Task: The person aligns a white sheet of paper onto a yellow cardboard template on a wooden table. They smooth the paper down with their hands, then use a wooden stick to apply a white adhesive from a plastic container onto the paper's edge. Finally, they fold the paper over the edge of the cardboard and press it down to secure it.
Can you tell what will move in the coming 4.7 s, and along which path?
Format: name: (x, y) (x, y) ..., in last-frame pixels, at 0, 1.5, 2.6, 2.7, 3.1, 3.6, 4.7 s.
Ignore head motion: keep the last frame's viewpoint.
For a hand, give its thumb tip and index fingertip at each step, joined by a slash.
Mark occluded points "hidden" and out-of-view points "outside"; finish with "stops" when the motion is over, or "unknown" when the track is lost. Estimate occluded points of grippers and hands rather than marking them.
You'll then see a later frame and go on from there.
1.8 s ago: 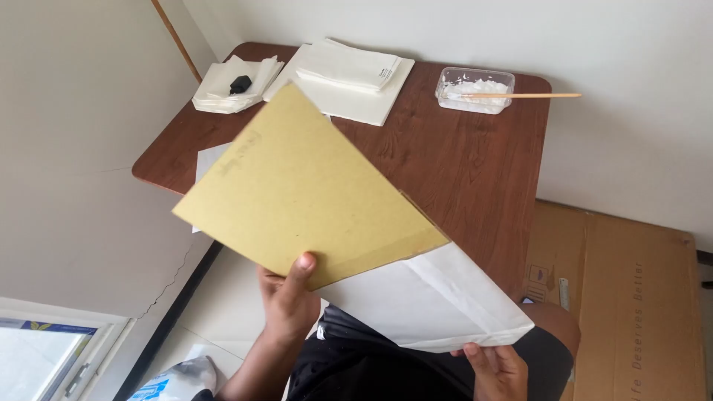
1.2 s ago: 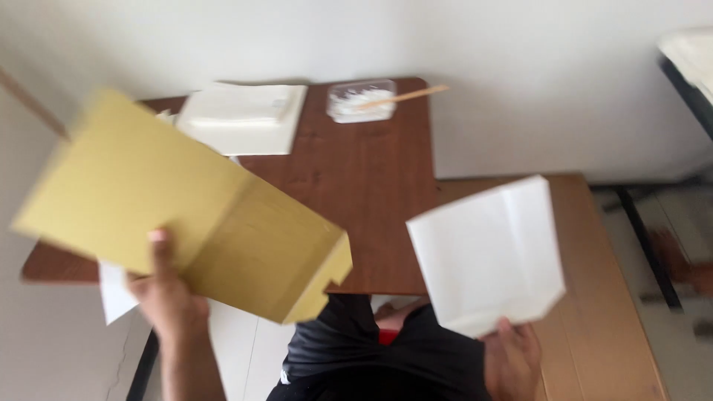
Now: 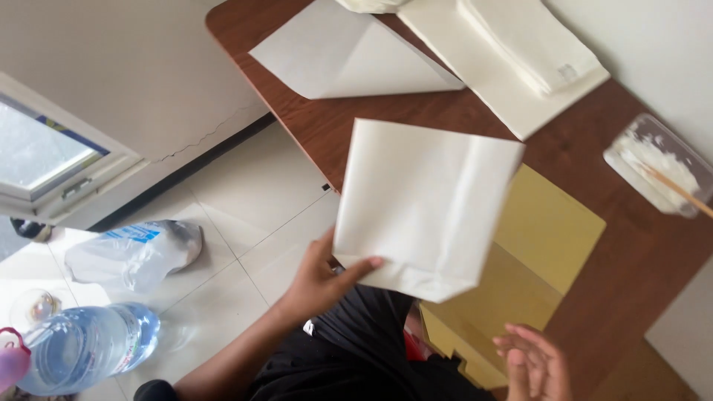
folded white paper bag: (421, 209) outside outside stops
left hand: (380, 263)/(375, 226) outside outside outside (519, 90)/(557, 57) (537, 84)/(580, 70) (536, 82)/(574, 99)
right hand: (515, 353)/(522, 331) outside (592, 322)/(593, 314) (592, 393)/(590, 380) (605, 390)/(604, 379) (559, 181)/(562, 175) (539, 149)/(547, 139)

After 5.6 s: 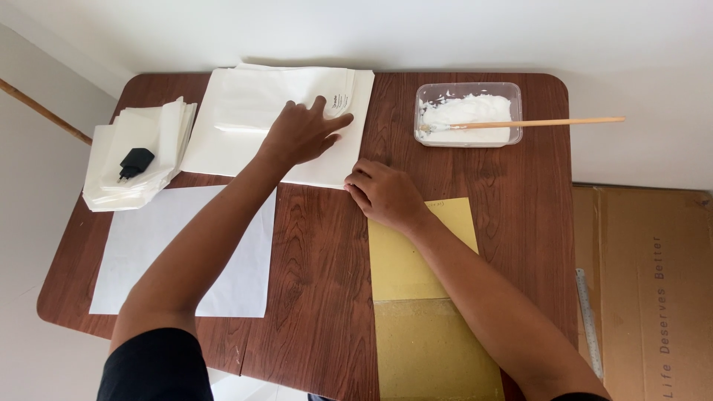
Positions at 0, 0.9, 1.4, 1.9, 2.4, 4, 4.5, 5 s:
yellow cardboard template: (423, 306) (423, 306) (423, 306) (423, 306) (423, 306) (423, 306) (433, 309) (399, 326)
white sheet of paper: (251, 150) (253, 151) (297, 159) (288, 146) (298, 156) (642, 337) (598, 362) (555, 386)
left hand: (334, 136)/(352, 115) (323, 126)/(329, 112) (287, 105)/(302, 89) (286, 110)/(295, 96) (327, 112)/(301, 96) (365, 204)/(370, 209) (408, 284)/(380, 218) (298, 313)/(280, 304)
right hand: (350, 185)/(353, 186) (348, 184)/(349, 183) (342, 171)/(358, 175) (302, 147)/(332, 172) (298, 98)/(331, 123) outside unknown

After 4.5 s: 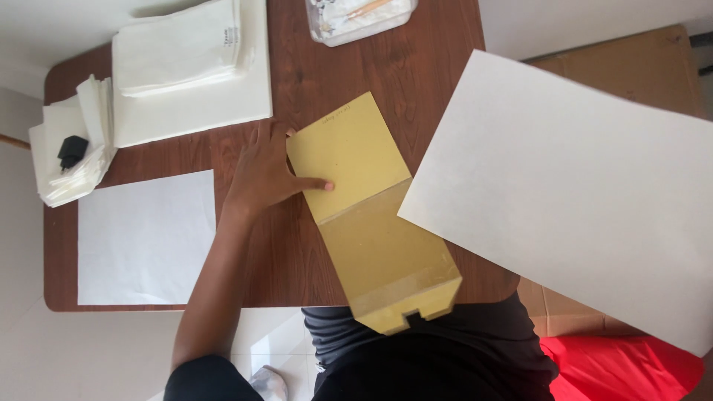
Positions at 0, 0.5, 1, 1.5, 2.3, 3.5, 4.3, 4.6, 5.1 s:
yellow cardboard template: (371, 212) (324, 230) outside outside outside (280, 300) (417, 158) (401, 156) (388, 161)
white sheet of paper: (519, 207) (483, 238) (448, 267) (374, 223) (346, 216) (320, 242) stops
left hand: (332, 192)/(294, 137) (216, 238)/(200, 236) outside outside outside (138, 238)/(134, 217) (307, 141)/(302, 128) (308, 152)/(304, 150) (313, 187)/(311, 166)

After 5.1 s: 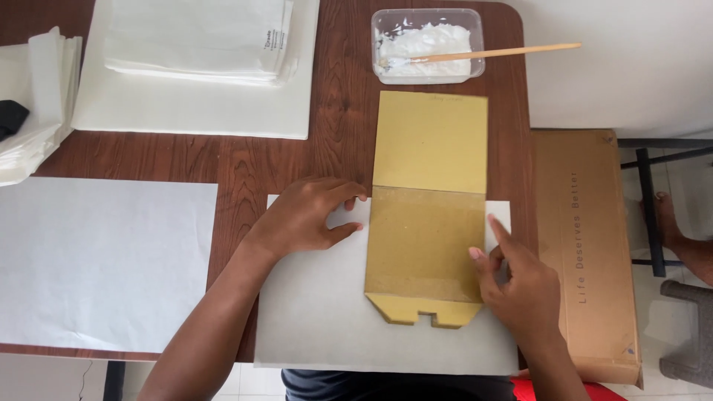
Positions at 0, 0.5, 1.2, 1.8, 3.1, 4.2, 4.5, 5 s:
left hand: (357, 224)/(362, 201) (399, 251)/(415, 206) (396, 249)/(410, 197) (393, 225)/(398, 179) (393, 245)/(401, 190) (394, 272)/(407, 201) (395, 279)/(406, 203) (395, 281)/(408, 201)
right hand: (478, 255)/(492, 220) (505, 281)/(497, 256) (483, 274)/(480, 247) (470, 274)/(467, 251) (469, 276)/(469, 256) (484, 271)/(464, 249) stops

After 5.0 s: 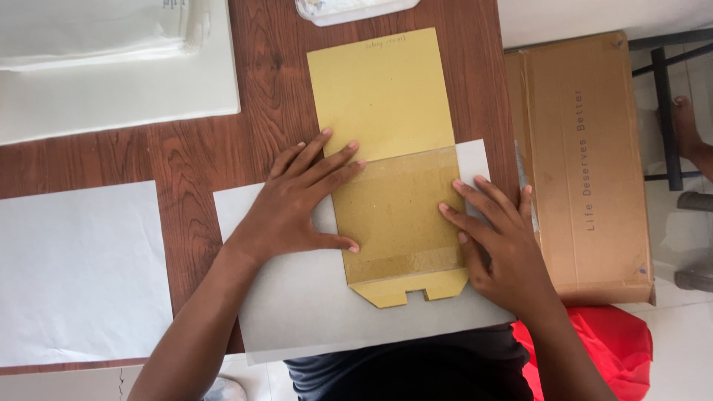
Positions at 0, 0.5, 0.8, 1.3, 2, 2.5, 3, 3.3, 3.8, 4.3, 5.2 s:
yellow cardboard template: (390, 167) (392, 165) (395, 171) (395, 168) (399, 165) (400, 164) (399, 163) (391, 113) (401, 128) (401, 128) (366, 163)
white sheet of paper: (331, 273) (331, 273) (331, 273) (331, 273) (328, 262) (327, 255) (318, 266) (398, 230) (413, 240) (414, 246) (412, 272)
left hand: (360, 257)/(362, 167) (360, 251)/(361, 161) (363, 260)/(367, 161) (239, 342)/(240, 369) (256, 348)/(238, 398) (250, 346)/(253, 381) outside/(298, 374) (473, 351)/(481, 328) (492, 331)/(497, 303) (387, 276)/(380, 234) (391, 319)/(367, 268)
right hand: (462, 234)/(438, 211) (440, 276)/(426, 229) (434, 294)/(415, 232) (435, 286)/(415, 231) (432, 266)/(415, 229) (434, 264)/(418, 230) (431, 265)/(414, 227) (458, 245)/(436, 204) (464, 239)/(445, 214) (455, 232)/(447, 221) (437, 167)/(441, 138)

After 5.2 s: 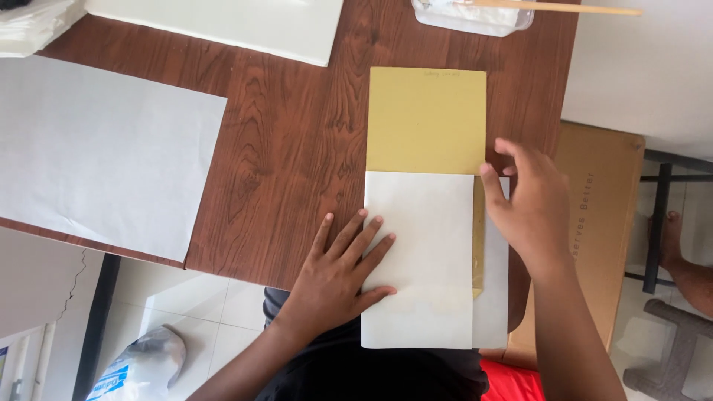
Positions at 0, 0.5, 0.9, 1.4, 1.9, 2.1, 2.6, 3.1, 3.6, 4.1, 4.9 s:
yellow cardboard template: (426, 145) (418, 150) (429, 157) (426, 165) (424, 165) (411, 158) (411, 165) (417, 166) (410, 163) (408, 158) (417, 158)
white sheet of paper: (423, 261) (428, 267) (423, 274) (421, 278) (405, 280) (404, 278) (404, 284) (407, 283) (401, 284) (399, 279) (410, 275)
left hand: (399, 289)/(394, 237) (401, 300)/(397, 247) (366, 227)/(368, 215) (364, 211)/(363, 198) (348, 203)/(354, 201) (339, 203)/(348, 202) (332, 206)/(343, 207) (364, 208)/(351, 202) (358, 204)/(345, 199) (374, 199)/(347, 201) (395, 263)/(388, 211)
right hand: (486, 168)/(495, 147) (475, 120)/(475, 132) (492, 120)/(487, 131) (500, 127)/(495, 133) (494, 136)/(487, 121) (482, 158)/(473, 121) (467, 198)/(483, 122) (461, 197)/(477, 131) (472, 205)/(485, 129) (468, 200)/(480, 127) (466, 207)/(464, 184)

